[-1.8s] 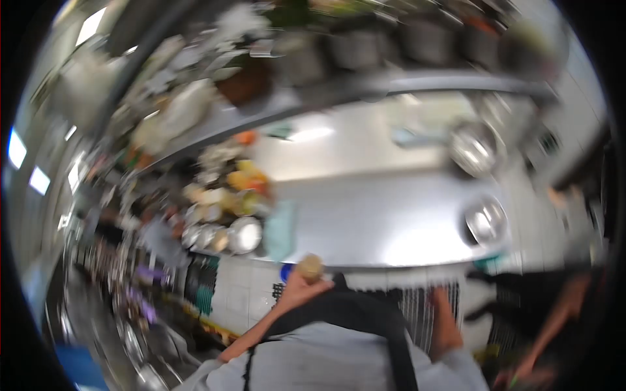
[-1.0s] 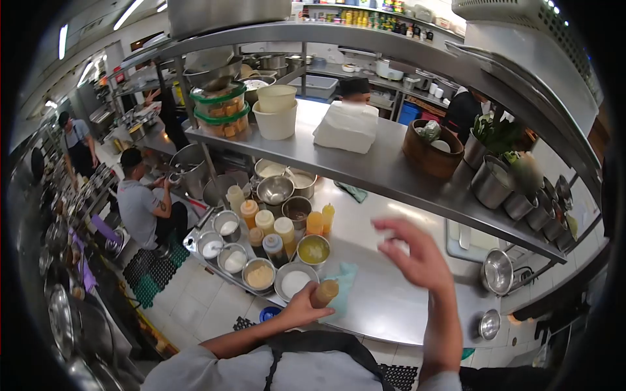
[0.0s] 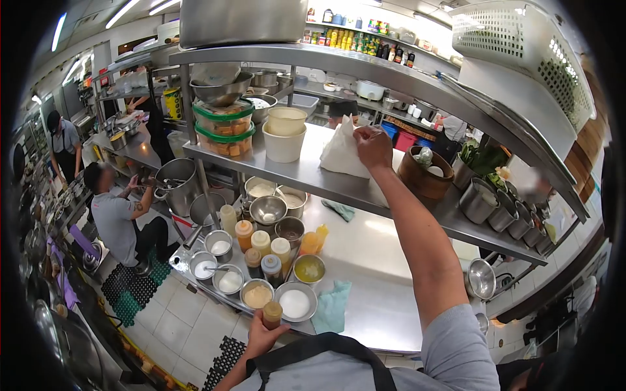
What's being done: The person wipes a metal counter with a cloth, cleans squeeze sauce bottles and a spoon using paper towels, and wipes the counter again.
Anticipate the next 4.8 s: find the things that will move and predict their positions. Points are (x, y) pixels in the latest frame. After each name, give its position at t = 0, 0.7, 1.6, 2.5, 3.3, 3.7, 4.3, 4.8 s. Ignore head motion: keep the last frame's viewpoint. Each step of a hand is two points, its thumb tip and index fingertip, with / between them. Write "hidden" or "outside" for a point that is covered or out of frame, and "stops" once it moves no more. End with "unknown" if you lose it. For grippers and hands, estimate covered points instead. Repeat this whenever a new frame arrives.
small brown sauce squeeze bottle with yellowish cap: (272, 315) (387, 291) (459, 251) (472, 272) (474, 238) (475, 239) (467, 248) (440, 279)
white paper towel: (344, 145) (405, 255) (463, 259) (489, 291) (445, 257) (458, 260) (452, 281) (420, 302)
left hand: (289, 327)/(272, 310) (397, 303)/(393, 277) (445, 300)/(448, 271) (465, 294)/(460, 266) (430, 237)/(450, 223) (460, 239)/(468, 230) (464, 290)/(460, 240) (461, 288)/(468, 263)
right hand: (357, 133)/(358, 132) (397, 263)/(404, 248) (458, 289)/(463, 232) (486, 297)/(488, 278) (457, 261)/(463, 235) (486, 262)/(465, 241) (487, 261)/(464, 251) (437, 276)/(424, 275)

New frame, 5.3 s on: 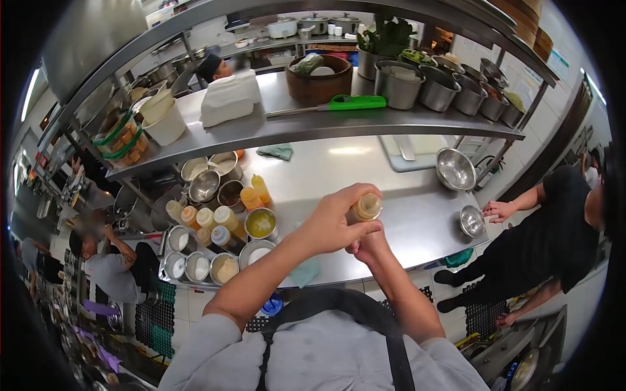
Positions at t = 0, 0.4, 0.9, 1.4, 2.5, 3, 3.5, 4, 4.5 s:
small brown sauce squeeze bottle with yellowish cap: (365, 211) (343, 195) (364, 190) (393, 186) (430, 169) (380, 184) (374, 202) (382, 251) (358, 275)
white paper towel: (362, 218) (364, 215) (389, 196) (392, 164) (412, 170) (405, 149) (359, 221) (388, 277) (375, 288)
left hand: (377, 228)/(378, 196) (359, 195)/(350, 173) (382, 211)/(369, 175) (390, 223)/(380, 185) (398, 187)/(407, 200) (314, 168)/(349, 154) (319, 191)/(351, 156) (379, 272)/(385, 238) (349, 291)/(350, 267)
right hand: (356, 213)/(346, 213) (366, 210)/(358, 201) (388, 182)/(369, 192) (373, 170)/(386, 160) (428, 176)/(417, 143) (400, 153)/(396, 147) (346, 232)/(355, 216) (374, 259)/(366, 261) (364, 257)/(344, 277)

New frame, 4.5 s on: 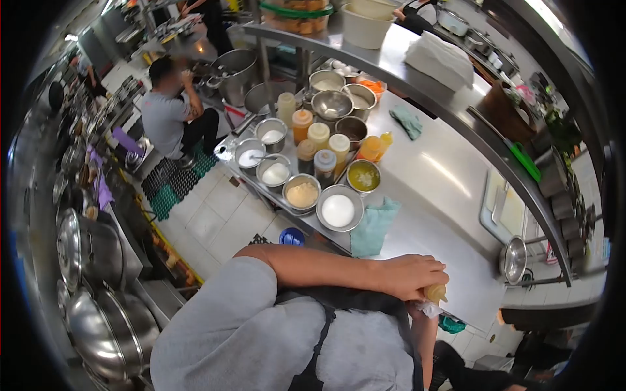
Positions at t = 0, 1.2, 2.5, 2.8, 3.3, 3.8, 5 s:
small brown sauce squeeze bottle with yellowish cap: (433, 291) (283, 118) hidden hidden hidden (292, 145) (292, 145)
white paper towel: (428, 309) (347, 253) (360, 364) (384, 370) (477, 337) hidden hidden
left hand: (423, 301)/(443, 283) (287, 129)/(284, 113) (385, 279)/(395, 270) (405, 303)/(409, 296) (397, 308)/(398, 301) (393, 311)/(388, 301) (273, 271)/(271, 262)
right hand: (443, 279)/(416, 283) (362, 268)/(361, 266) (366, 361)/(365, 360) (389, 372)/(389, 367) (480, 350)/(471, 351) (387, 330)/(382, 329) (444, 44)/(447, 45)

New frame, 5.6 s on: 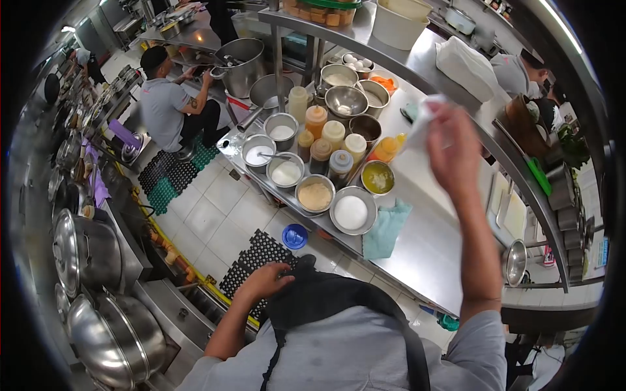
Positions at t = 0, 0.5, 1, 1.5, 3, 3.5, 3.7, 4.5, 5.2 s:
white paper towel: (423, 122) (336, 159) (346, 155) (457, 166) (556, 275) (532, 261) (538, 257) (529, 270) (537, 303)
large dark sauce squeeze bottle with gray cap: (339, 167) (340, 164) (341, 160) (408, 192) (463, 263) (480, 245) (482, 248) (476, 264) (469, 304)
left hand: (291, 279)/(288, 268) (276, 276)/(273, 269) (283, 262)/(283, 252) (378, 252)/(400, 185) (454, 324)/(471, 293) (467, 290)/(478, 247) (469, 288)/(477, 247) (457, 299)/(473, 257) (431, 340)/(470, 303)
right hand: (435, 123)/(438, 115) (329, 169)/(345, 150) (338, 169)/(354, 148) (434, 227)/(451, 149) (564, 279)/(556, 266) (521, 264)/(533, 255) (523, 260)/(538, 253) (503, 279)/(534, 264) (567, 313)/(541, 285)

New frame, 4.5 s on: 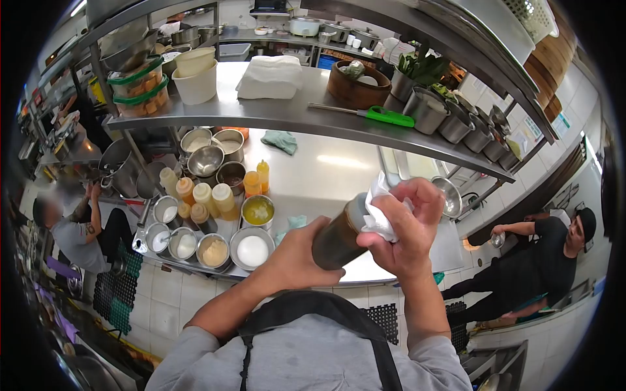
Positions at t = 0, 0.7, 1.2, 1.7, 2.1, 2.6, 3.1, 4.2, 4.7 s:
white paper towel: (381, 210) (409, 235) (392, 271) (405, 238) (382, 258) (377, 223) (388, 219) (400, 207) (426, 194)
large dark sauce squeeze bottle with gray cap: (347, 235) (351, 275) (346, 292) (353, 262) (355, 281) (349, 265) (344, 231) (350, 247) (370, 214)
left hand: (341, 275)/(338, 231) (326, 323)/(358, 272) (321, 336)/(356, 291) (344, 301)/(338, 258) (338, 319)/(355, 274) (335, 310)/(355, 266) (346, 272)/(334, 235) (342, 297)/(355, 241) (354, 273)/(359, 213)
right hand: (349, 237)/(379, 203) (466, 216)/(396, 217) (392, 315)/(373, 261) (405, 244)/(401, 238) (415, 268)/(374, 243) (364, 300)/(363, 221) (380, 223)/(386, 207) (419, 199)/(399, 192) (404, 239)/(403, 173)

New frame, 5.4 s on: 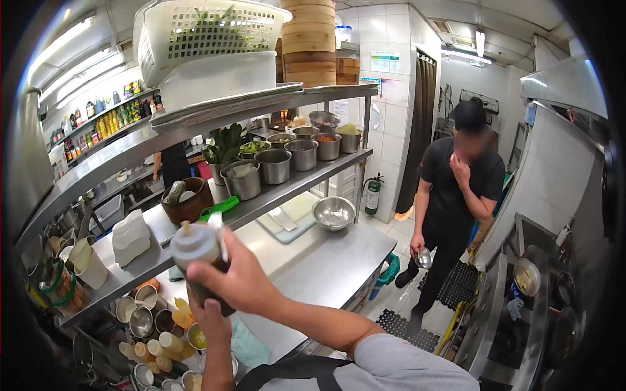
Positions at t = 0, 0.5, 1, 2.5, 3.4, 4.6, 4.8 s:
white paper towel: (217, 233) (211, 220) (204, 301) (303, 281) (294, 303) hidden hidden
large dark sauce squeeze bottle with gray cap: (202, 266) (205, 264) (180, 305) (166, 346) (179, 354) stops
large yellow oil squeeze bottle with white cap: (173, 344) (173, 344) (173, 344) (173, 344) (173, 344) (227, 315) (242, 307)
left hand: (201, 301)/(196, 271) (167, 281)/(194, 253) (165, 319)/(177, 274) (179, 343)/(157, 341) (173, 344)/(155, 327) (222, 308)/(196, 281) (250, 301)/(224, 279)
right hand: (188, 272)/(198, 228) (182, 269)/(204, 200) (194, 338)/(187, 291) (301, 276)/(300, 283) (294, 302)/(289, 299) (232, 287)/(221, 311) (244, 290)/(247, 313)

